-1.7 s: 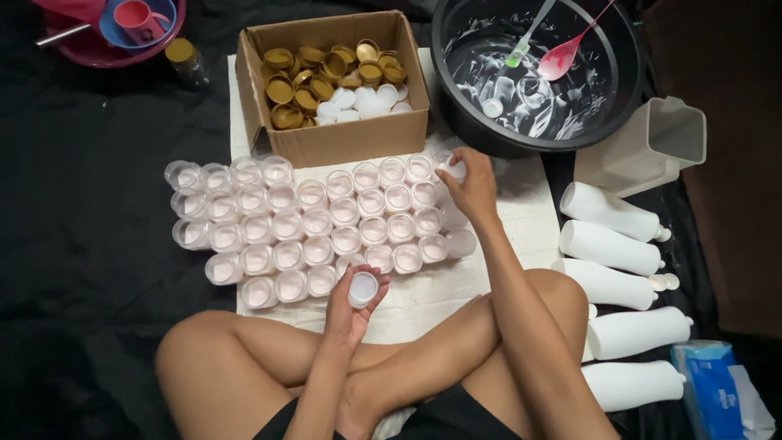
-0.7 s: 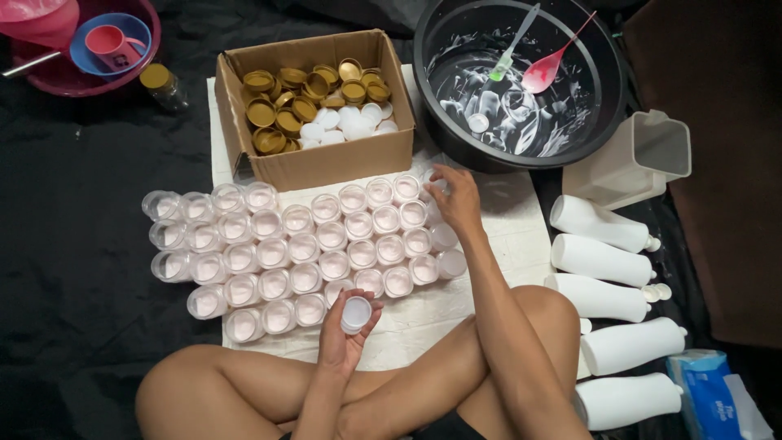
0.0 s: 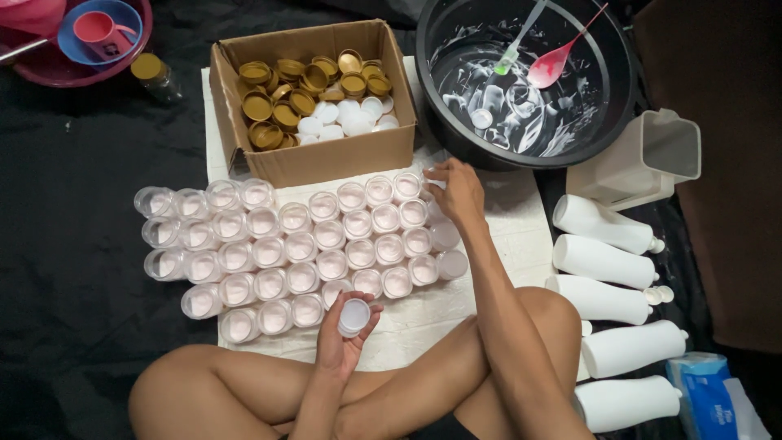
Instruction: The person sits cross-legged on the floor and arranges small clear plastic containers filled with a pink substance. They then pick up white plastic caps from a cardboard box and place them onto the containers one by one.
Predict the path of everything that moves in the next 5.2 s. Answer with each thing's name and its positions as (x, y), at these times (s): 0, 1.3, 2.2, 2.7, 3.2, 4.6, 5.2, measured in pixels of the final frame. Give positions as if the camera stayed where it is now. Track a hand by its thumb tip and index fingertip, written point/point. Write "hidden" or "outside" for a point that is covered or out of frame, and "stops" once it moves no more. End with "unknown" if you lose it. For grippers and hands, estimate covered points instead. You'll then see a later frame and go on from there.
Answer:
white plastic cap: hidden hidden (361, 349) (425, 283) stops
stack of white plastic caps: (354, 317) (347, 326) (357, 335) (356, 332) (358, 330) stops
left hand: (342, 294)/(361, 296) (337, 297)/(343, 294) (352, 299)/(367, 309) stops
right hand: (427, 185)/(430, 174) (347, 353)/(337, 324) (367, 355)/(356, 321) (426, 286)/(424, 257) (424, 287)/(421, 258) (423, 277)/(425, 259) (424, 280)/(425, 261)

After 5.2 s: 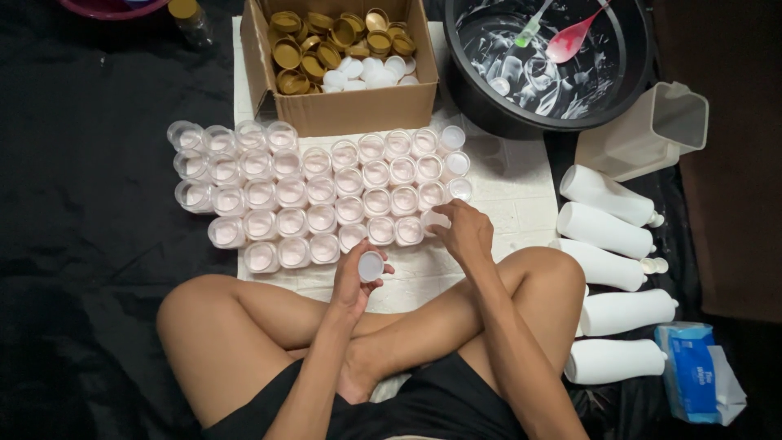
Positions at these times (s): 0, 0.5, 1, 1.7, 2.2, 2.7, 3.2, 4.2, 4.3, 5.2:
white plastic cap: hidden hidden (369, 267) (426, 211) (430, 195) stops
stack of white plastic caps: (370, 265) (371, 265) (365, 269) (361, 271) (360, 272) (365, 270) (366, 269) (366, 271) (367, 271) (433, 185)
left hand: (367, 240)/(376, 252) (367, 241)/(372, 252) (364, 240)/(370, 242) (356, 242)/(368, 252) (355, 241)/(369, 249) (362, 242)/(375, 249) (363, 241)/(376, 249) (357, 234)/(374, 236) (358, 233)/(376, 234) (358, 233)/(380, 232)
right hand: (434, 230)/(436, 212) (425, 238)/(425, 218) (362, 289)/(367, 269) (417, 223)/(424, 200) (426, 202)/(429, 187) (425, 202)/(426, 192) (427, 204)/(420, 194) (362, 288)/(364, 262) (362, 287)/(362, 264) (423, 194)/(423, 182)

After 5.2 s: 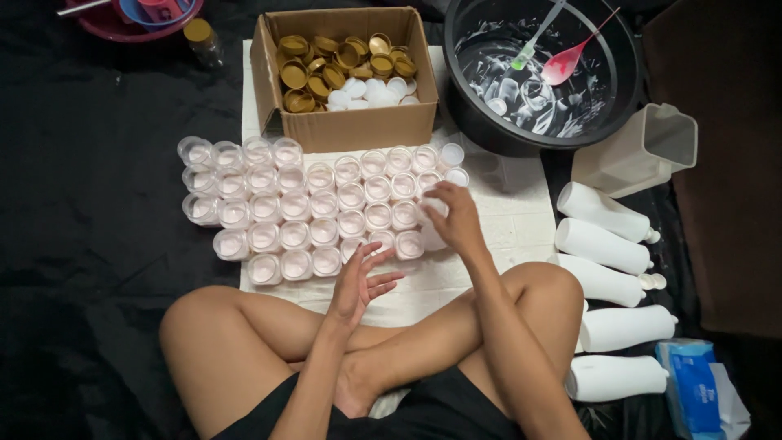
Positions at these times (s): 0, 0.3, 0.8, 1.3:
stack of white plastic caps: (433, 199) (430, 182) stops
right hand: (423, 207)/(423, 196) (425, 190)/(427, 185) stops

